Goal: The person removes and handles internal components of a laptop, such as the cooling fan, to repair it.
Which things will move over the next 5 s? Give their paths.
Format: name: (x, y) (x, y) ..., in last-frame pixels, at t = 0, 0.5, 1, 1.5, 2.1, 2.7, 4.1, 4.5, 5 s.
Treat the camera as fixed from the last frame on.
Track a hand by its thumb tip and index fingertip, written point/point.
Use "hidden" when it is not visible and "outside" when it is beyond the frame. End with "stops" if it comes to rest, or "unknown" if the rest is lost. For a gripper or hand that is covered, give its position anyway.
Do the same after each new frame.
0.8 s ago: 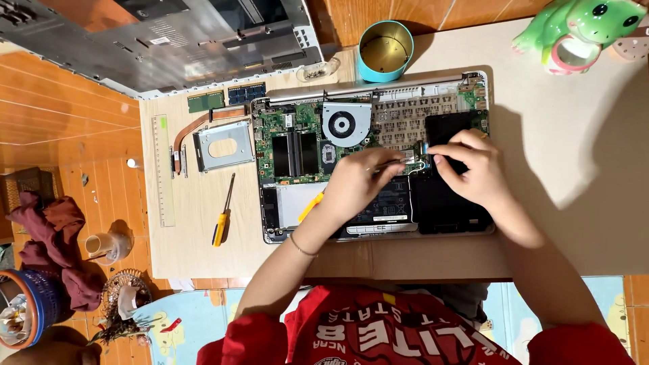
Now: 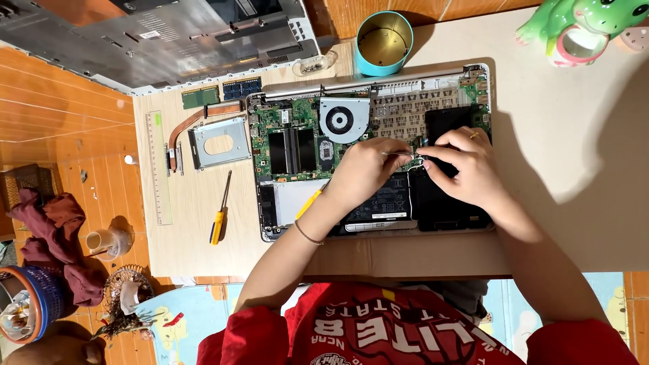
metal tweezers: (396, 153) (391, 150) (372, 143) (360, 48) (279, 121) (231, 196) (240, 204) stops
red and yellow screwdriver: (309, 204) (309, 204) (309, 204) (309, 204) (309, 204) (309, 204) (320, 195) (380, 198) (384, 190)
left hand: (410, 161)/(406, 151) (407, 155)/(402, 149) (395, 147)/(394, 142) (391, 48)/(382, 43) (302, 109)/(300, 103) (241, 228)/(242, 209) (319, 204)/(319, 185) (380, 211)/(380, 192) (383, 204)/(385, 183)

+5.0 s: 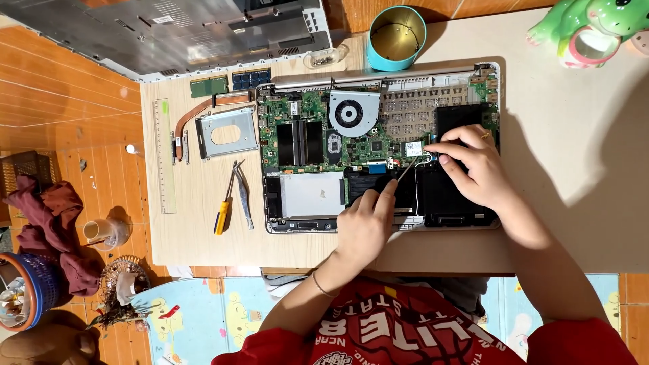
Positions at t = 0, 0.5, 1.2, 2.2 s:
red and yellow screwdriver: (396, 184) (373, 196) (300, 204) (307, 213)
left hand: (388, 199)/(390, 179) (366, 211)/(366, 193) (296, 220)/(289, 204) (302, 226)/(298, 212)
right hand: (440, 159)/(428, 148) (443, 150)/(438, 142) (443, 219)/(481, 186) (384, 56)/outside

